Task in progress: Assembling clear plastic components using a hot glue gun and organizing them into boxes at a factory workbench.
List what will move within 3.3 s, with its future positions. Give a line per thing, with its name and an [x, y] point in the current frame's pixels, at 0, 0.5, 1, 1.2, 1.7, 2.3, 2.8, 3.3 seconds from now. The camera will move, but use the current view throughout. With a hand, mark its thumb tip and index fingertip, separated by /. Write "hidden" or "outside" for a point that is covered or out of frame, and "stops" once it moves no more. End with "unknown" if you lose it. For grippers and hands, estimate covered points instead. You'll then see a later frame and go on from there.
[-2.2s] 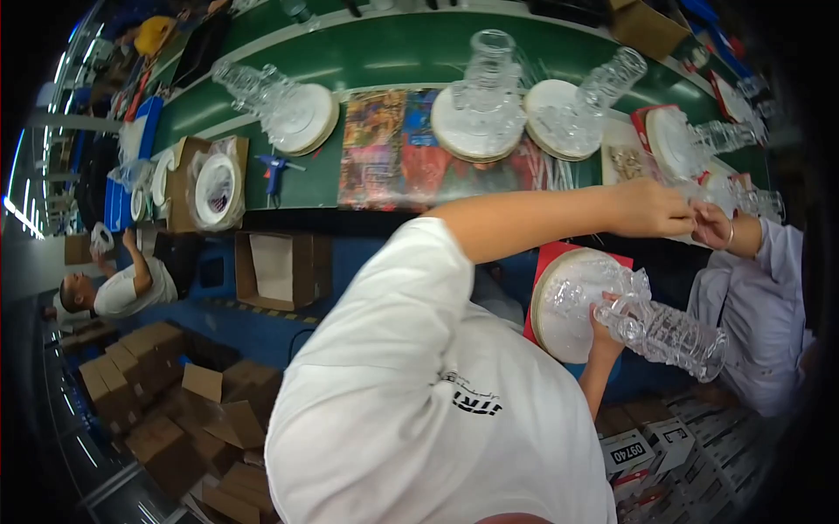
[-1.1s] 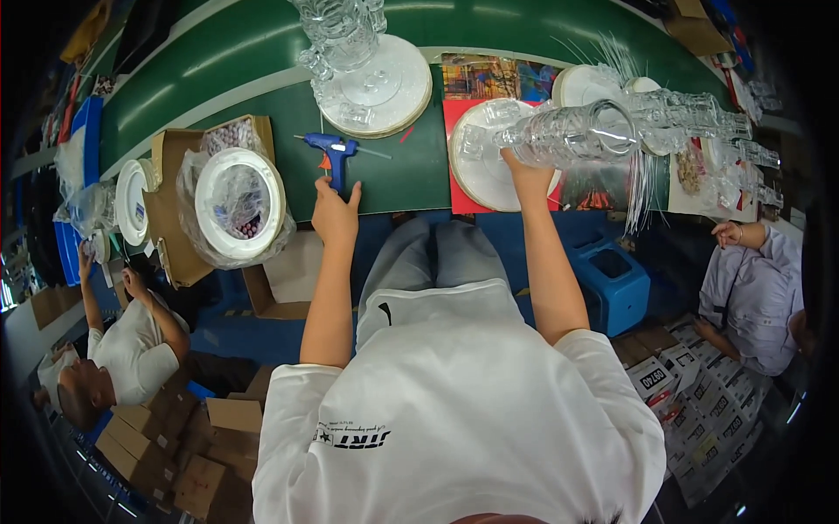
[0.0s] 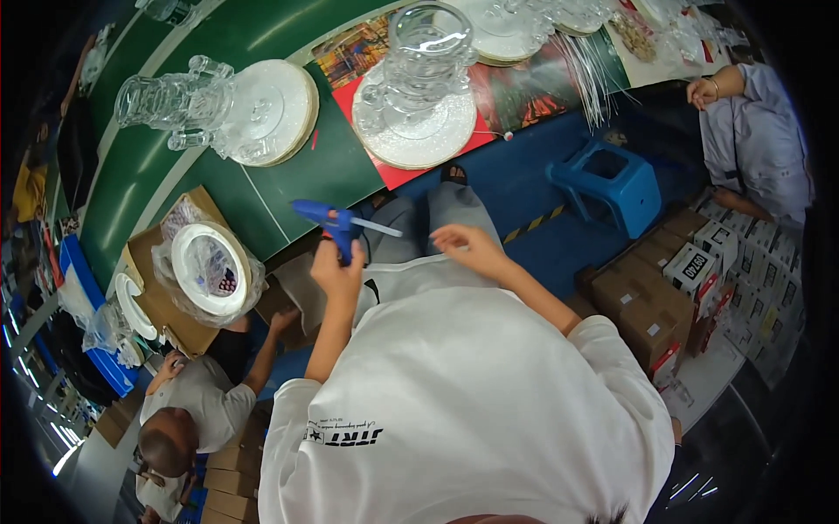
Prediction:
blue hot glue gun: [333, 221] [515, 176] [584, 167] [581, 172] [553, 186] [540, 194] stops
small tan tube fitting: hidden hidden hidden [490, 154] [461, 177] [456, 175] [462, 182] [463, 183]
left hand: [355, 239]/[340, 243] [519, 233]/[508, 222] [490, 149]/[485, 133] [481, 159]/[484, 140] [471, 185]/[463, 166] [454, 183]/[448, 169] [463, 190]/[452, 175] [464, 192]/[453, 176]
right hand: [445, 246]/[437, 231] [501, 217]/[491, 190] [561, 182]/[556, 167] [558, 188]/[553, 176] [533, 202]/[532, 202] [518, 214]/[519, 211] [515, 214]/[511, 210] [514, 215]/[511, 210]

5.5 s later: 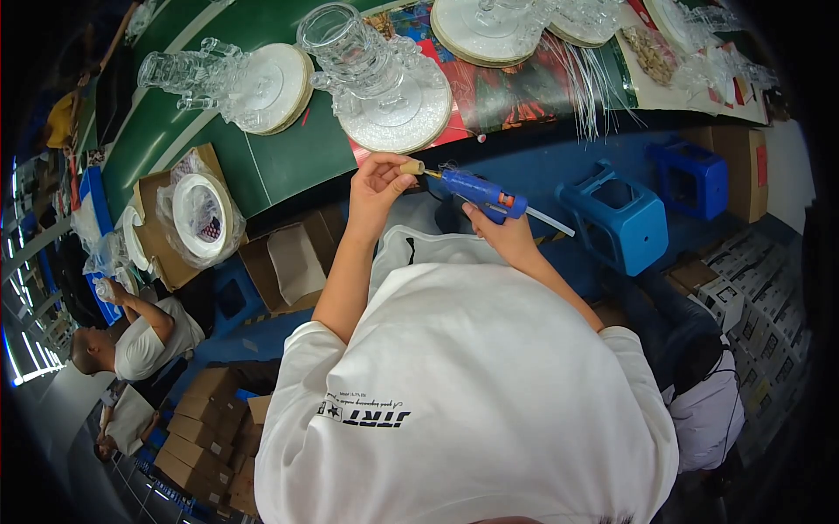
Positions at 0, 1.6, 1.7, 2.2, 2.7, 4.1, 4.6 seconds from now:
blue hot glue gun: [484, 194] [485, 193] [485, 193] [484, 192] [482, 193] [317, 162] [316, 150]
small tan tube fitting: hidden [413, 172] [413, 170] [410, 168] [409, 165] [247, 225] [263, 219]
right hand: [465, 209]/[469, 212] [465, 207]/[470, 212] [466, 207]/[470, 212] [465, 207]/[471, 212] [462, 210]/[468, 215] [345, 180]/[331, 153] [343, 166]/[332, 142]

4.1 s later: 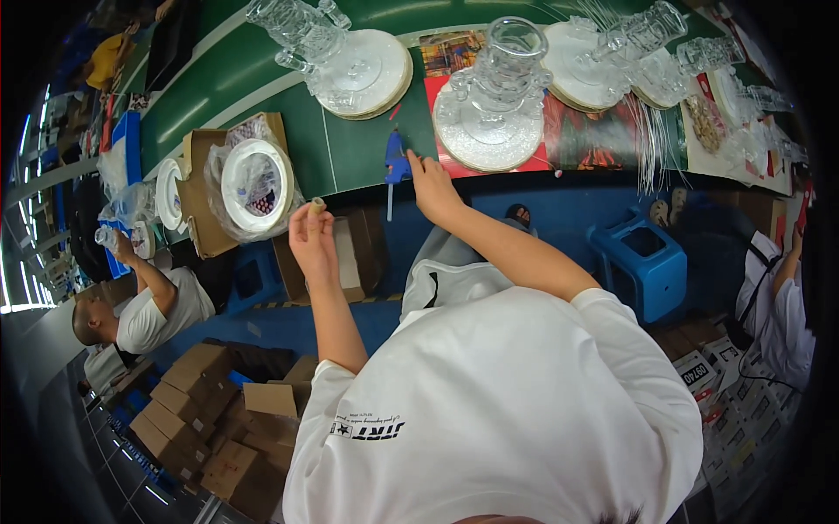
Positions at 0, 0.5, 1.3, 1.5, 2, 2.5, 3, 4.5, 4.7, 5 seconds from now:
small tan tube fitting: [317, 206] [336, 203] [468, 185] [519, 189] [566, 198] [599, 205] [553, 166] [539, 163] stops
thin wire with white connector: [552, 168] [552, 168] [552, 168] [552, 168] [552, 168] [530, 162] [507, 156] [513, 153] stops
left hand: [309, 215]/[310, 205] [333, 212]/[329, 201] [458, 189]/[455, 172] [512, 196]/[516, 180] [562, 207]/[575, 195] [547, 182]/[556, 175] [509, 160]/[505, 152] stops
right hand: [420, 183]/[413, 154] [419, 169]/[414, 142] [520, 212]/[522, 201] [537, 209]/[546, 195] [571, 207]/[577, 199] [597, 208]/[599, 201] [550, 171]/[555, 163] [535, 166]/[539, 159] stops

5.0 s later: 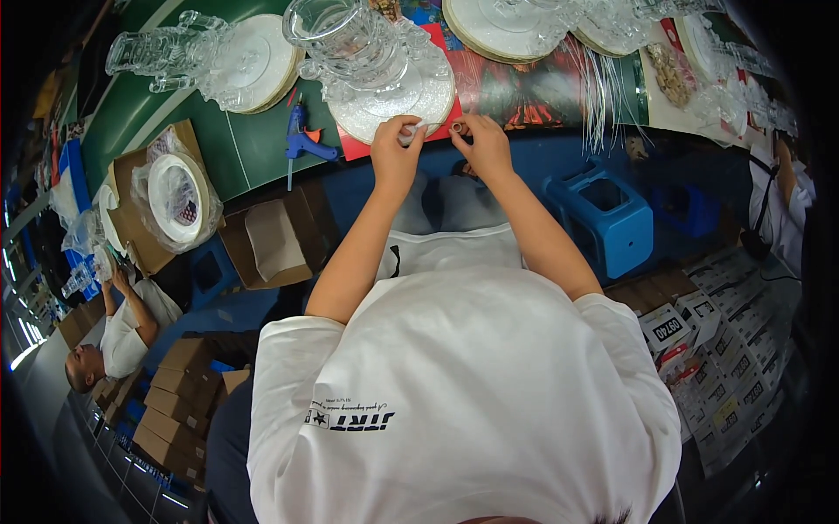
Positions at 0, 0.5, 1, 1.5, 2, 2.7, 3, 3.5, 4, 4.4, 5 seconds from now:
blue hot glue gun: [299, 139] [299, 139] [299, 139] [299, 139] [299, 139] [299, 139] [299, 139] [298, 137] [297, 141] [290, 167] [493, 169]
thin wire with white connector: [418, 126] [417, 126] [421, 125] [423, 127] [428, 132] [453, 153] stops
left hand: [425, 130]/[417, 123] [425, 130]/[418, 121] [426, 131]/[421, 120] [427, 130]/[423, 120] [427, 140]/[425, 130] [427, 165]/[424, 156] [368, 171]/[362, 171] [330, 144]/[340, 150] [324, 160]/[332, 160] [325, 185]/[327, 182] [464, 195]/[451, 182]

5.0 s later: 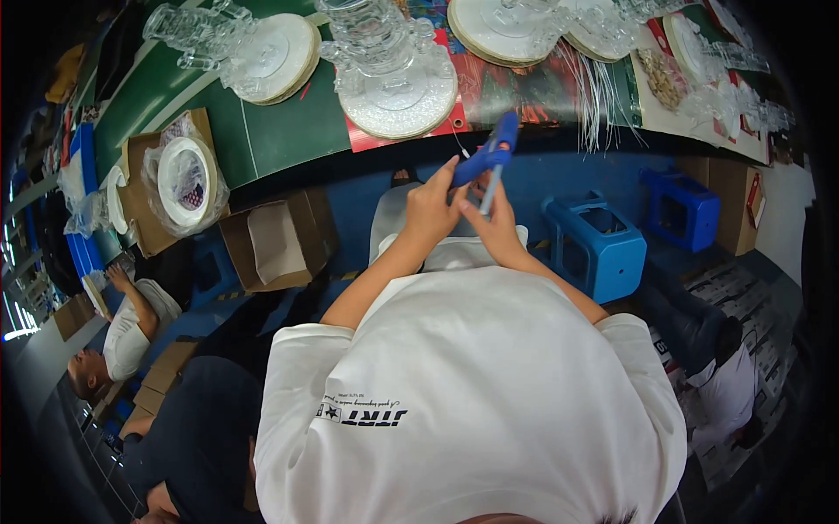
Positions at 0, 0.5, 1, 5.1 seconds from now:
blue hot glue gun: [493, 151] [564, 171] [536, 162] [487, 154]
thin wire with white connector: [461, 147] [461, 147] [444, 145] [436, 135]
left hand: [465, 184]/[454, 171] [479, 194]/[474, 180] [441, 160]/[447, 160] [421, 143]/[430, 150]
right hand: [461, 204]/[475, 164] [532, 184]/[531, 172] [511, 178]/[518, 162] [474, 167]/[480, 169]

